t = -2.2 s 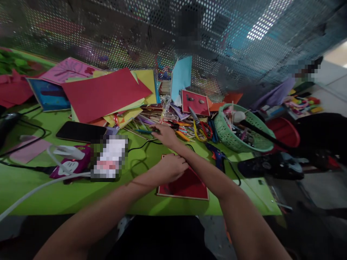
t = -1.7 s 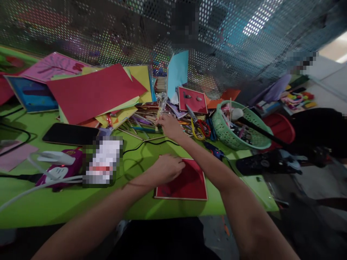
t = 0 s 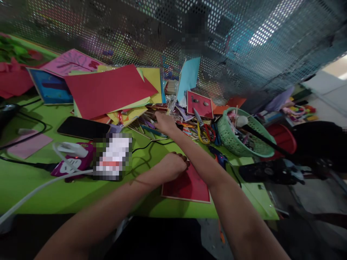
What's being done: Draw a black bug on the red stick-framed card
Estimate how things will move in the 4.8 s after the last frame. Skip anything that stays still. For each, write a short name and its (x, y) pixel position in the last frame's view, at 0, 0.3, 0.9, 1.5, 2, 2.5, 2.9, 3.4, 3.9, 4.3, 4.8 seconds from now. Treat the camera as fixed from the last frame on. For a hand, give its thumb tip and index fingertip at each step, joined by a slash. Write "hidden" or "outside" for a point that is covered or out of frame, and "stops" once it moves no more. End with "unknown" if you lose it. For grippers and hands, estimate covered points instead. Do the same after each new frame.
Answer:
white marker with dark blue end: hidden hidden hidden hidden hidden (168, 120) (192, 129) (201, 138) (206, 135) (207, 135) (200, 139)
left hand: (182, 166)/(183, 167) (183, 166)/(184, 165) (179, 154)/(178, 152) (168, 146)/(165, 145) (169, 148)/(167, 145) (168, 141)/(167, 138) (179, 139)/(178, 142) (184, 146)/(181, 150) (187, 143)/(185, 147) (189, 143)/(187, 147) (186, 147)/(182, 149)
right hand: (157, 121)/(155, 118) (158, 122)/(156, 120) (171, 121)/(170, 119) (156, 123)/(153, 122) (161, 119)/(158, 119) (166, 125)/(167, 125) (187, 131)/(189, 128) (205, 130)/(201, 139) (216, 122)/(206, 134) (212, 123)/(207, 134) (200, 130)/(198, 138)

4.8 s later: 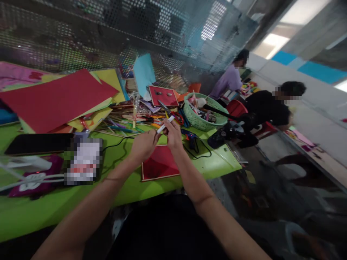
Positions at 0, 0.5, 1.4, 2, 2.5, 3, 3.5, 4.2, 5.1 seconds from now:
white marker with dark blue end: (165, 124) (193, 117) (184, 148) (169, 152) (167, 156) stops
left hand: (157, 135)/(155, 139) (160, 138)/(158, 142) (142, 150)/(139, 150) stops
right hand: (161, 116)/(163, 124) (191, 108)/(188, 119) (179, 150)/(176, 148) (166, 152)/(165, 151) (164, 156)/(167, 156) stops

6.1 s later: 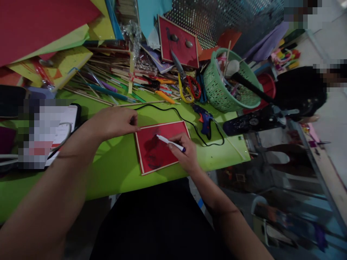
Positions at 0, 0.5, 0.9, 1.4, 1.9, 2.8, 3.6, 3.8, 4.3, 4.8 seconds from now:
white marker with dark blue end: (170, 143) (169, 144) (172, 142) (170, 142) (171, 143) (181, 136) (170, 126) (172, 125) stops
left hand: (137, 129)/(132, 128) (138, 129)/(133, 128) (137, 129)/(132, 128) (138, 129)/(132, 128) (138, 129)/(132, 129) (142, 116)/(146, 115) (148, 125)/(160, 117) (150, 127)/(166, 120) (153, 129)/(171, 110) (157, 133)/(175, 112)
right hand: (168, 144)/(168, 143) (166, 145)/(167, 143) (168, 143)/(169, 142) (167, 144)/(168, 144) (168, 144)/(168, 144) (180, 137)/(181, 136) (171, 124)/(171, 125) (172, 122)/(172, 126) (174, 117)/(177, 128) (178, 114)/(181, 126)

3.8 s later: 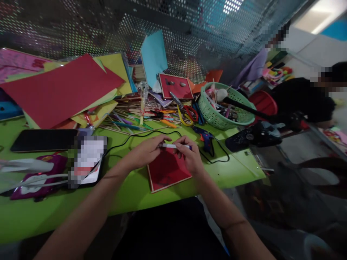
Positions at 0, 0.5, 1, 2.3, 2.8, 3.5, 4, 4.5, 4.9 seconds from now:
white marker with dark blue end: (175, 146) (174, 146) (176, 146) (178, 149) (181, 149) (149, 123) hidden hidden hidden
purple pen: (124, 121) (124, 121) (124, 121) hidden hidden hidden hidden hidden (135, 109)
left hand: (157, 149)/(170, 142) (160, 150)/(173, 134) (163, 153)/(176, 135) (163, 147)/(159, 154) (165, 147)/(160, 153) (140, 126)/(143, 123) (155, 134)/(158, 132) (161, 145)/(163, 144) (153, 132)/(154, 130)
right hand: (174, 143)/(175, 147) (175, 139)/(179, 148) (177, 137)/(182, 146) (183, 139)/(178, 148) (185, 139)/(180, 146) (186, 140)/(185, 139) (152, 126)/(147, 126) (130, 120)/(128, 120) (143, 111)/(141, 110)

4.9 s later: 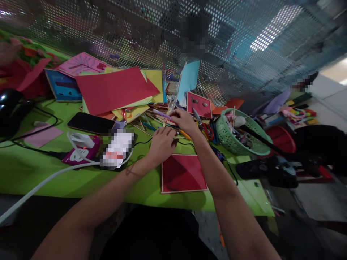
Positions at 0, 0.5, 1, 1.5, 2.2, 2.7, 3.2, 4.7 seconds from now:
purple pen: (164, 116) (198, 144) (239, 149) (197, 163) (190, 164) (190, 164) (191, 163) (229, 173)
left hand: (173, 139)/(174, 137) (180, 145)/(179, 146) (182, 145)/(176, 149) (200, 215)/(194, 205) (201, 224)/(194, 214) (201, 224)/(194, 214) (201, 223)/(193, 214) (194, 164)/(195, 166)
right hand: (170, 118)/(168, 118) (205, 139)/(197, 142) (243, 139)/(228, 150) (192, 161)/(194, 162) (186, 165)/(189, 166) (187, 165)/(188, 166) (187, 165)/(188, 166) (222, 170)/(224, 173)

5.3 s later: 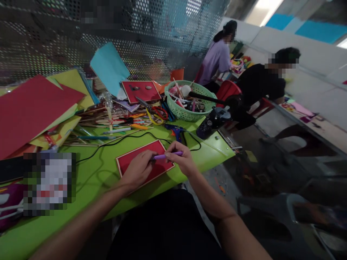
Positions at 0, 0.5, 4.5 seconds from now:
purple pen: (167, 155) (171, 157) (114, 123)
left hand: (152, 161)/(157, 159) (160, 159)/(164, 157) (110, 132)/(108, 128)
right hand: (162, 154)/(167, 156) (170, 151)/(174, 157) (176, 81)/(180, 83)

